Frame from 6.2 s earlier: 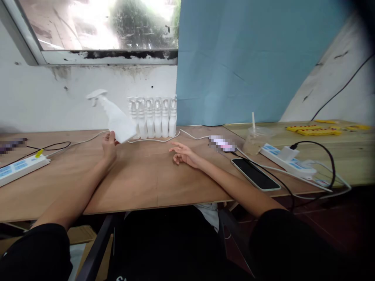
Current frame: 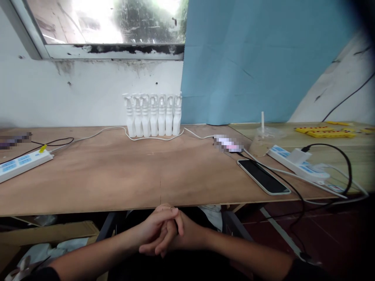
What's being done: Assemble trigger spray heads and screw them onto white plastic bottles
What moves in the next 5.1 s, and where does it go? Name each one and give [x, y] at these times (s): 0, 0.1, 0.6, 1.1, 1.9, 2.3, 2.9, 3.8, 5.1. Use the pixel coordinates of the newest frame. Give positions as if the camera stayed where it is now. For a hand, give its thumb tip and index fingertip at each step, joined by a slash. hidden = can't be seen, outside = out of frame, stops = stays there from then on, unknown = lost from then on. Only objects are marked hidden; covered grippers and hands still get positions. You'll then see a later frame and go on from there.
left hand: [177, 209]/[183, 236] [173, 210]/[180, 234] [180, 206]/[197, 222] [180, 210]/[182, 246] [166, 197]/[172, 200] [166, 209]/[156, 231] [157, 211]/[141, 225] [163, 216]/[160, 252] [169, 221]/[154, 236]
right hand: [155, 257]/[152, 231] [159, 250]/[153, 214] outside/[177, 280] [151, 254]/[159, 267] [168, 252]/[159, 259] [178, 207]/[196, 229] [159, 240]/[155, 200] [161, 276]/[146, 219] [156, 273]/[144, 216]

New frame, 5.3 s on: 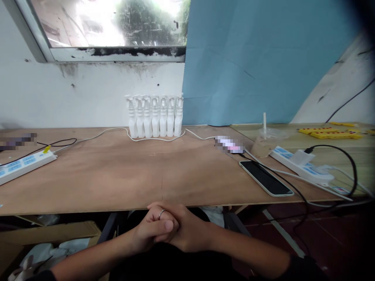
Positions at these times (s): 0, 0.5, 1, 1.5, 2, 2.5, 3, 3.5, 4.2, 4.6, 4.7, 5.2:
left hand: [172, 224]/[156, 240] [174, 231]/[157, 243] [180, 230]/[162, 240] [185, 247]/[167, 252] [182, 247]/[172, 252] [169, 222]/[156, 237] [175, 231]/[178, 204] [185, 231]/[188, 222] [185, 240]/[191, 209] [186, 241]/[192, 212] [186, 259]/[193, 216] [184, 235]/[187, 210]
right hand: [159, 243]/[148, 221] [158, 267]/[147, 212] [162, 236]/[152, 222] [164, 262]/[148, 235] [164, 251]/[150, 241] [160, 250]/[152, 208] [192, 227]/[176, 216] [192, 249]/[171, 241] [177, 256]/[163, 249] [182, 240]/[168, 239] [184, 236]/[170, 232] [175, 235]/[169, 250]

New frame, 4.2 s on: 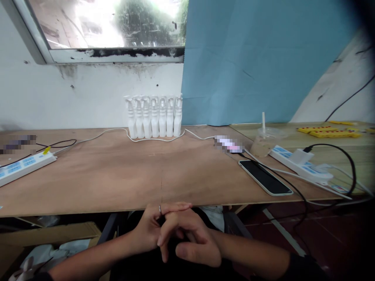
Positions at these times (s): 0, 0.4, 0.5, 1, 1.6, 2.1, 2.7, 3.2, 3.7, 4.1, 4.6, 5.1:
white plastic bottle: [132, 126] [132, 126] [132, 126] [132, 126] [132, 126] [132, 126] [132, 126] [132, 125] [152, 130] [171, 146] [173, 158] [177, 155]
white trigger spray head: [129, 101] [129, 101] [129, 101] [129, 101] [129, 101] [129, 101] [129, 101] [127, 100] [171, 112] [201, 131] stops
left hand: [184, 240]/[190, 209] [185, 241]/[191, 212] [186, 259]/[192, 216] [183, 235]/[186, 210] [177, 225]/[186, 209] [167, 205]/[170, 194] [129, 130]/[124, 129] [132, 129]/[128, 125] [145, 141]/[144, 129] [162, 153]/[164, 142] [164, 148]/[167, 152] [176, 171]/[170, 147]
right hand: [176, 256]/[162, 249] [181, 240]/[167, 239] [183, 235]/[169, 232] [175, 235]/[168, 250] [172, 231]/[173, 234] [169, 215]/[172, 219] [198, 141]/[204, 148] [191, 152]/[191, 154] [184, 148]/[184, 145] [194, 138]/[197, 140] stops

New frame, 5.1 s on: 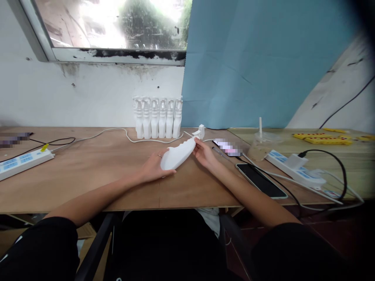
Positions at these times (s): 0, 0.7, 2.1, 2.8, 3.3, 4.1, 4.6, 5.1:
white plastic bottle: [176, 156] [141, 152] [91, 129] stops
white trigger spray head: [200, 131] [221, 126] [194, 138] [173, 151] [163, 150] [163, 152] [165, 152] [165, 155]
thin translucent dip tube: hidden [191, 136] [221, 173] [214, 165] [222, 166] stops
small dark-handled screwdriver: [217, 153] [217, 153] [217, 153] [217, 153] [204, 150] [185, 146] [183, 155] [186, 156]
left hand: [175, 171]/[169, 148] [131, 138]/[147, 151] [106, 134]/[101, 135] [178, 153]/[174, 148] [164, 142]/[165, 147] [166, 141]/[164, 150] [167, 142]/[165, 149] [168, 145]/[164, 152]
right hand: [195, 138]/[195, 139] [216, 129]/[212, 132] [197, 144]/[196, 140] [178, 154]/[176, 148] [212, 146]/[211, 144] [188, 144]/[184, 143] [180, 157]/[182, 156] [183, 156]/[186, 160]

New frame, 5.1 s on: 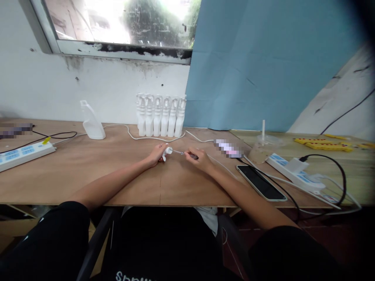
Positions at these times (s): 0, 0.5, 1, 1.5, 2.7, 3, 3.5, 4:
small dark-handled screwdriver: [189, 155] [190, 154] [183, 158] [189, 151] [194, 152] [196, 147] [196, 145] hidden
small white ring gasket: hidden [184, 155] [177, 155] [177, 150] [182, 154] stops
white plastic bottle with spray head: [141, 123] [141, 123] [141, 123] [141, 123] [141, 123] [140, 122] [166, 133] [172, 145]
left hand: [170, 143]/[166, 150] [173, 149]/[168, 155] [168, 141]/[166, 150] [167, 144]/[164, 144] [143, 127]/[136, 118] [139, 123]/[134, 118] [155, 143]/[155, 131] [164, 153]/[163, 140]
right hand: [185, 154]/[188, 159] [188, 150]/[192, 157] [181, 159]/[181, 162] [186, 151]/[192, 159] [191, 150]/[198, 157] [192, 145]/[189, 144] [189, 145]/[189, 144] [194, 143]/[200, 145]

